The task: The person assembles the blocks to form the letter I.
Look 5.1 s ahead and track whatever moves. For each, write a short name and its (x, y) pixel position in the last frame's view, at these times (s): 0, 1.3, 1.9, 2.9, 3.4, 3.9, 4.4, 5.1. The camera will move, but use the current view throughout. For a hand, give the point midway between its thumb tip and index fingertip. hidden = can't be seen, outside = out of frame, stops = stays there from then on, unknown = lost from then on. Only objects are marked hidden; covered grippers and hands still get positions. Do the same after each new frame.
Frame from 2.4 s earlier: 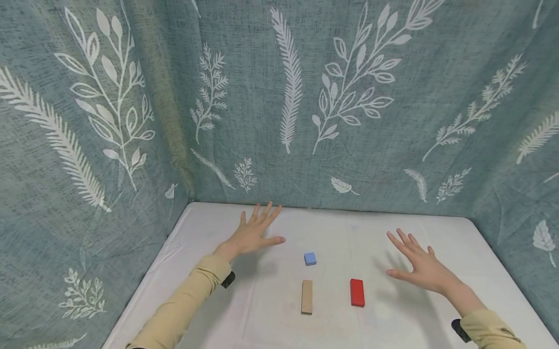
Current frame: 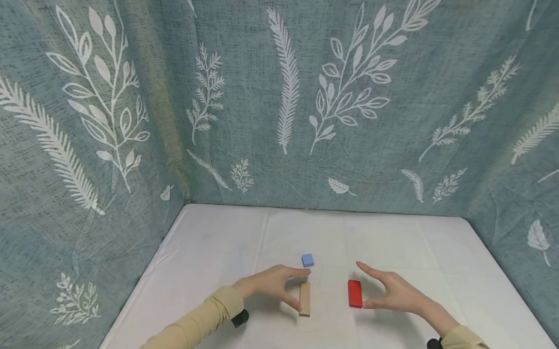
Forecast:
right hand: (345, 279) (341, 288) (342, 289) (343, 285) (343, 280) (341, 280) (338, 284) (336, 290)

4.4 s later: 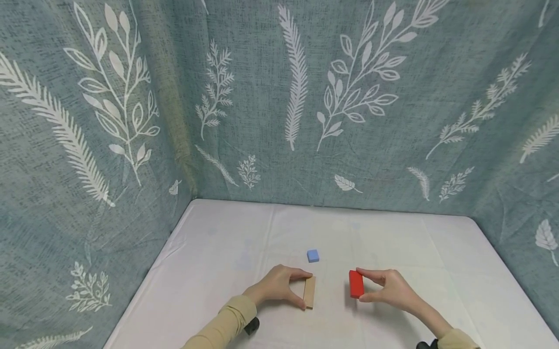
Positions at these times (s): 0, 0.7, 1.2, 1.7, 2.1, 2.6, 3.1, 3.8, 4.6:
red rectangular block: (356, 284) (354, 289) (351, 294) (349, 297) stops
right hand: (344, 280) (341, 285) (338, 290) (337, 293) (337, 295) (336, 295) (336, 295) (336, 296) (340, 292)

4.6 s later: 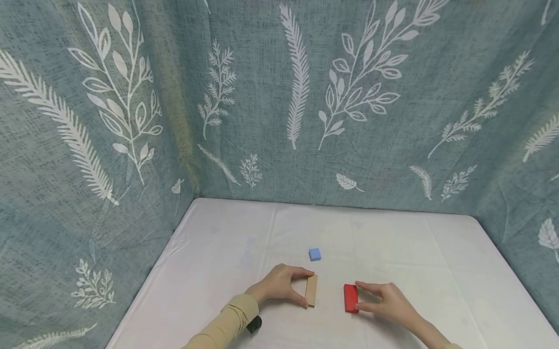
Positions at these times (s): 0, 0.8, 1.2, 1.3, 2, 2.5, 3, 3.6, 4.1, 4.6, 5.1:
long natural wood block: (312, 291) (312, 291) (312, 291) (312, 291) (312, 291) (311, 290) (311, 289) (318, 267) (325, 252) (335, 251) (340, 249)
left hand: (300, 285) (300, 285) (300, 285) (300, 285) (300, 285) (300, 286) (301, 283) (308, 263) (314, 249) (324, 247) (328, 246)

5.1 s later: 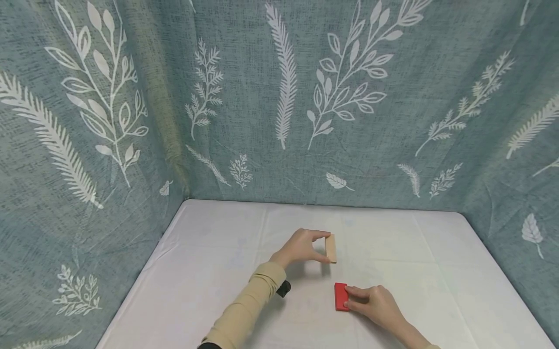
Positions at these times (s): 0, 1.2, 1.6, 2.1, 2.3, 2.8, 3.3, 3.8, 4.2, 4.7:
long natural wood block: (330, 248) (340, 247) (340, 253) (340, 259) (340, 260) (340, 264) (340, 268) stops
left hand: (319, 245) (327, 244) (327, 249) (328, 255) (327, 257) (328, 261) (328, 264) stops

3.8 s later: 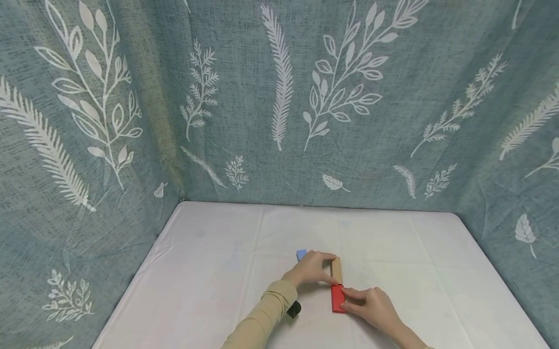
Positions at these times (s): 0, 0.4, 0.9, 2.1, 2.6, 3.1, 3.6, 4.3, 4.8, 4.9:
right hand: (328, 294) (328, 294) (328, 294) (329, 294) (329, 293) (329, 293) (329, 283) stops

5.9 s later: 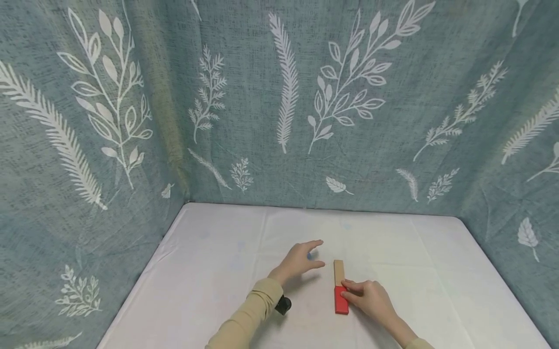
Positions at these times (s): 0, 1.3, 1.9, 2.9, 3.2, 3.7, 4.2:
small blue cube: (309, 256) (309, 256) (306, 256) (305, 255) (307, 248) (310, 234) (323, 231)
left hand: (311, 250) (294, 252) (294, 254) (293, 252) (294, 245) (297, 231) (310, 229)

